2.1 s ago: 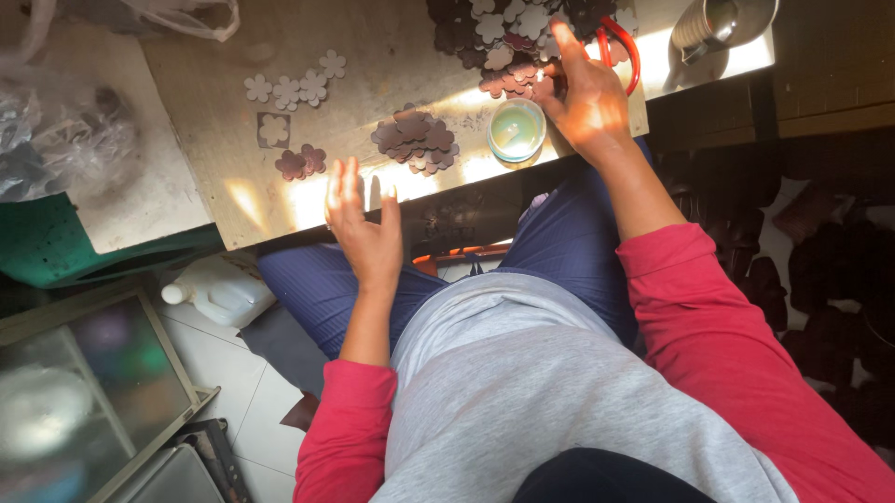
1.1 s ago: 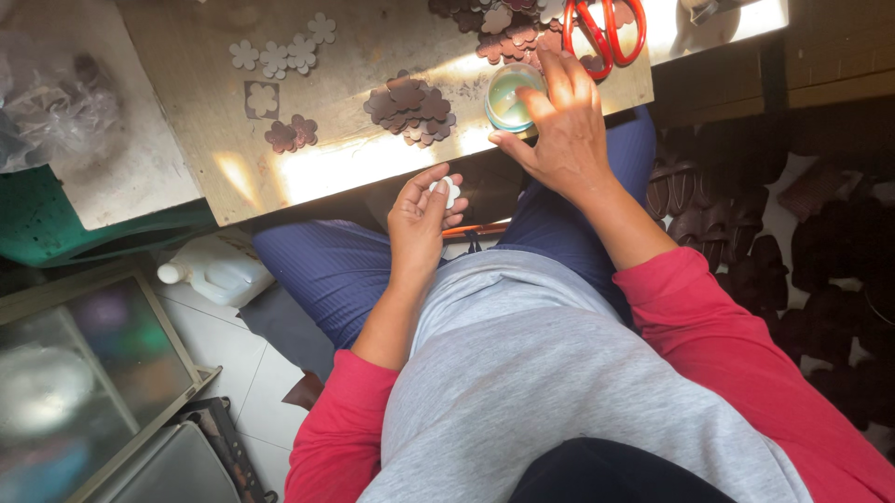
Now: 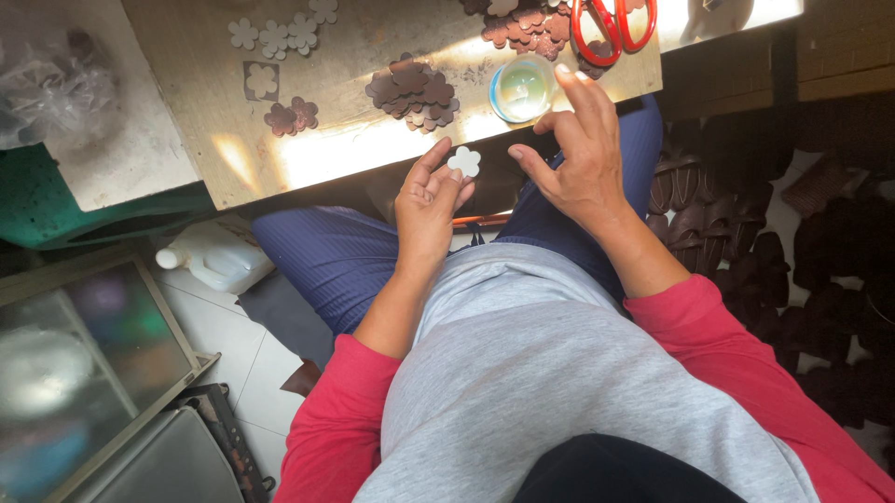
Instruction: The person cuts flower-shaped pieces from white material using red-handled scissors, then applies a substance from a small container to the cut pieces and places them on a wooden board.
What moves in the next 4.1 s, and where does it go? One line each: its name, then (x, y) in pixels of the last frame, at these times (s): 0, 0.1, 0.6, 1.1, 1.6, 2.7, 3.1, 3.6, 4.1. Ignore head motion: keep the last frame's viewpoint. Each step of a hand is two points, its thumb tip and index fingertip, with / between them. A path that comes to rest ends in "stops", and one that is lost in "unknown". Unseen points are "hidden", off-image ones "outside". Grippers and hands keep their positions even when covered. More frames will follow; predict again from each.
white-backed flower cutout: (464, 162) (468, 160) (485, 163) (487, 171) (481, 170) (487, 175) (486, 171) (499, 182) (505, 186)
left hand: (456, 173)/(446, 140) (458, 172)/(448, 137) (472, 177)/(463, 136) (474, 182)/(462, 139) (466, 182)/(446, 139) (474, 185)/(440, 133) (471, 183)/(439, 136) (480, 190)/(461, 147) (488, 192)/(475, 153)
right hand: (514, 151)/(542, 127) (519, 154)/(541, 129) (511, 189)/(489, 167) (512, 179)/(493, 160) (548, 178)/(536, 172) (517, 182)/(498, 170) (537, 207)/(517, 194) (528, 183)/(542, 114) (522, 186)/(538, 127)

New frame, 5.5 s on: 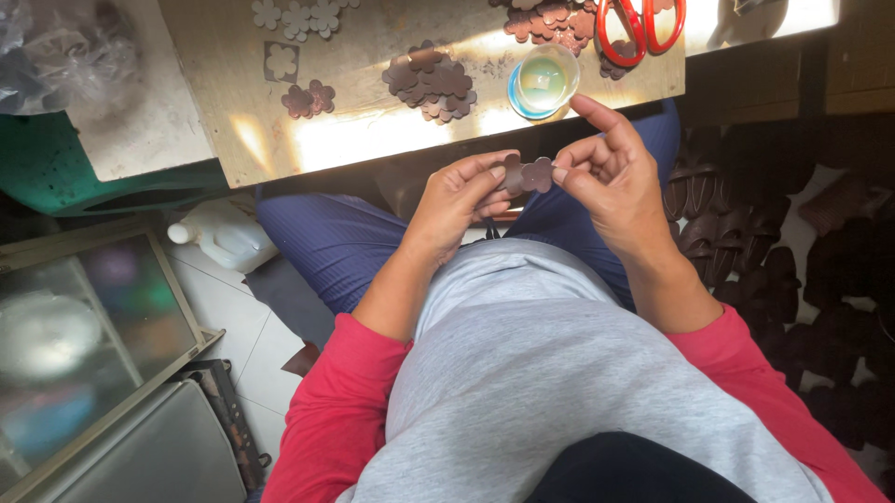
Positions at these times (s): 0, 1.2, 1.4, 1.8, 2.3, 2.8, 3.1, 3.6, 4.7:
brown flower cutout: (537, 175) (516, 189) (516, 187) (511, 179) (510, 179) (509, 178) (507, 180) (503, 181) (493, 188)
left hand: (498, 170)/(513, 153) (496, 175)/(519, 174) (507, 182)/(519, 172) (497, 175)/(511, 161) (499, 180)/(496, 155) (500, 185)/(493, 155) (500, 187)/(494, 156) (497, 185)/(489, 156) (483, 176)/(482, 157)
right hand: (561, 173)/(578, 103) (537, 182)/(552, 114) (534, 184)/(550, 115) (524, 185)/(543, 120) (521, 184)/(539, 121) (519, 183)/(537, 124) (518, 185)/(536, 124) (528, 166)/(538, 120) (496, 202)/(512, 124)

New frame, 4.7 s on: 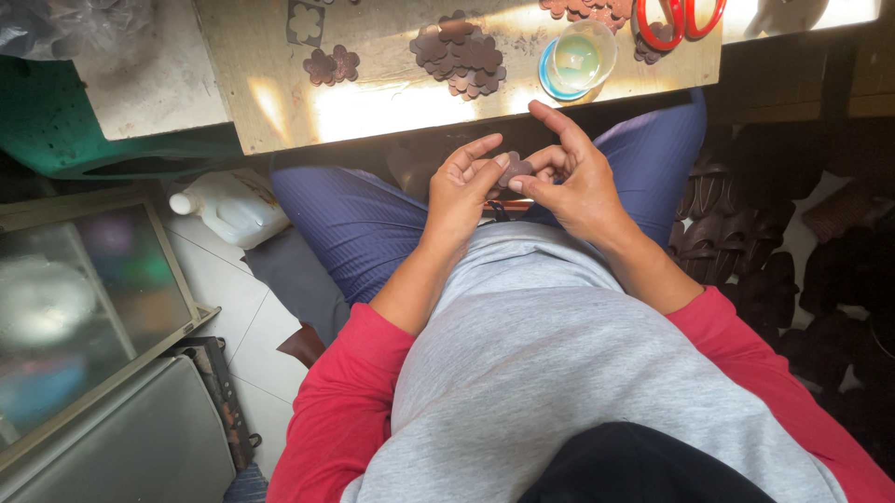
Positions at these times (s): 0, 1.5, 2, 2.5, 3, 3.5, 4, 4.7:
brown flower cutout: (513, 170) (371, 81) stops
white-backed flower cutout: hidden hidden hidden hidden outside outside (524, 101) (518, 142)
left hand: (502, 159)/(501, 139) (508, 95)/(505, 71) (491, 152)/(494, 136) (495, 145)/(496, 127) (491, 150)/(493, 130) (498, 152)/(499, 134) (505, 127)/(512, 104) (504, 147)/(509, 110)
right hand: (515, 185)/(536, 106) (602, 44)/outside outside outside outside outside (544, 107)/(568, 43) (537, 164)/(526, 141)

